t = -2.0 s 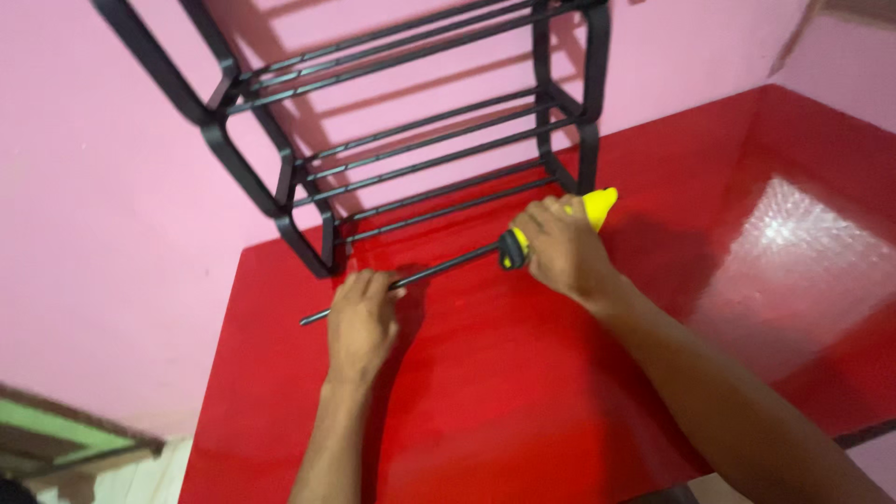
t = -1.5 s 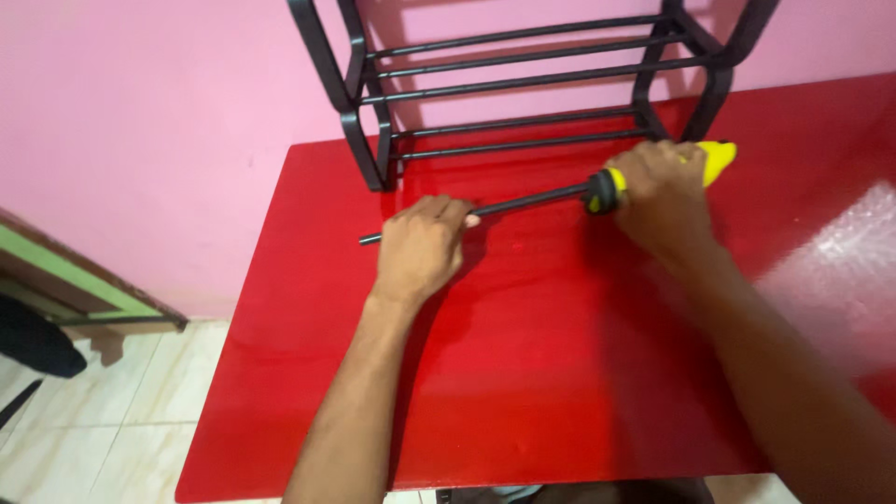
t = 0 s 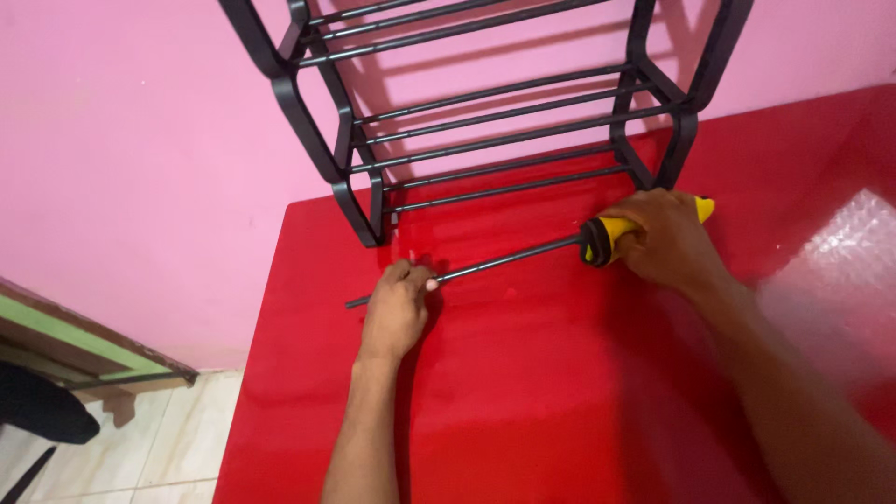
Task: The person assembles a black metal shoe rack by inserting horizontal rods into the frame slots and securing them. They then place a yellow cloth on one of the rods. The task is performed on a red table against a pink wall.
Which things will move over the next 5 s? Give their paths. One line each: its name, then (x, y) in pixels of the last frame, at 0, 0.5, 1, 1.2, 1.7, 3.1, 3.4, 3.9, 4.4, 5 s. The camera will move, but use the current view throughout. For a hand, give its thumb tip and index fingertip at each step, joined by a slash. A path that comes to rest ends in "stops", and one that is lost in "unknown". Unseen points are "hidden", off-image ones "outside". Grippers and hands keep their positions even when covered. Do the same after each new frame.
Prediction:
black metal rod: (504, 260) (504, 290) (520, 253) stops
yellow cloth with dark trim: (637, 228) (588, 253) (573, 281) (572, 289) (529, 266) (519, 168) (517, 91) (495, 22) (481, 38) (481, 63)
left hand: (428, 280)/(432, 276) (439, 300)/(440, 289) (549, 299)/(539, 287) (546, 278)/(548, 283) (520, 237)/(517, 254) (427, 142)/(408, 121) (362, 87)/(388, 69) (362, 48)/(377, 22) (418, 64)/(409, 12) (431, 58)/(407, 59)
right hand: (626, 239)/(605, 218) (608, 232)/(591, 219) (595, 244)/(573, 229) (594, 248)/(575, 234) (537, 293)/(543, 252) (656, 115)/(641, 103) (688, 46)/(653, 17) outside (542, 42)/outside (546, 55)/(550, 17)

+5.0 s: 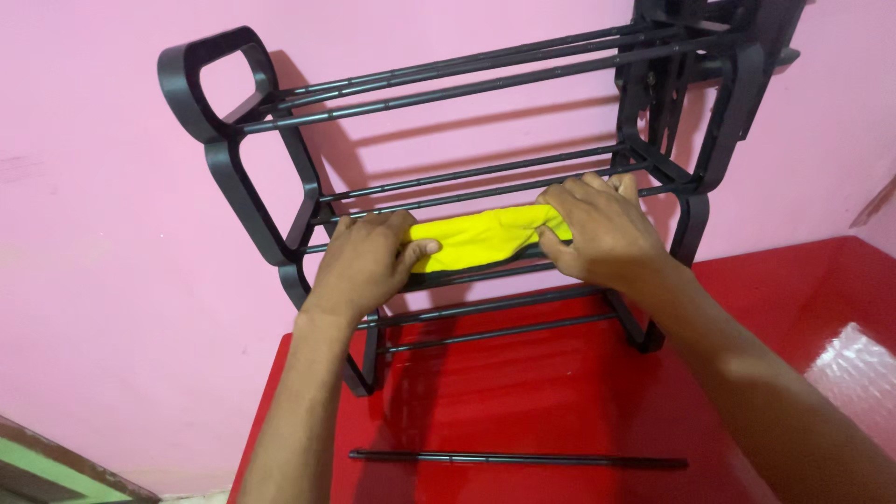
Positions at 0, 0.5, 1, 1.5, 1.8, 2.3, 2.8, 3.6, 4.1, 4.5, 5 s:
black metal rod: (518, 459) (518, 459) (530, 470) (516, 437) (485, 394) (501, 372) (507, 369) (506, 375) (510, 377) (514, 376) (514, 371)
left hand: (434, 240)/(412, 237) (389, 251)/(388, 234) (543, 471)/(538, 442) (536, 441)/(531, 436) (516, 392)/(512, 387) (550, 368)/(531, 361) (557, 365)/(536, 360) (558, 366)/(536, 365) (560, 369)/(540, 365) (563, 368)/(543, 364) (558, 368)/(545, 358)
right hand: (545, 235)/(548, 203) (579, 236)/(556, 202) (638, 278)/(629, 258) (713, 337)/(719, 310) (712, 352)/(710, 311) (662, 365)/(659, 326) (661, 363)/(658, 325) (655, 362)/(656, 326) stops

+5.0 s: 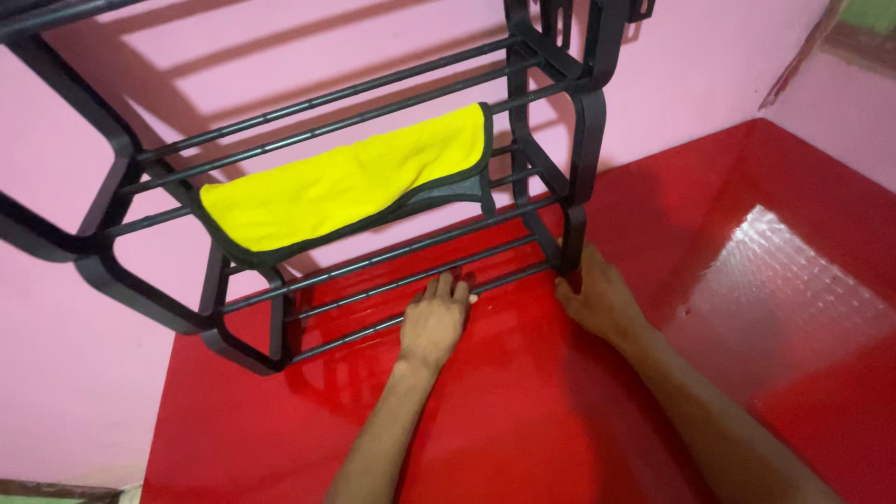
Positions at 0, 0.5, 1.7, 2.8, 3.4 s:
left hand: (471, 298)/(458, 290) (466, 308)/(451, 296) (274, 390)/(245, 376) (271, 387)/(253, 380) (271, 387)/(254, 382)
right hand: (562, 280)/(568, 243) (553, 289)/(569, 295) (302, 376)/(290, 366) (328, 365)/(287, 363) (326, 367)/(285, 371)

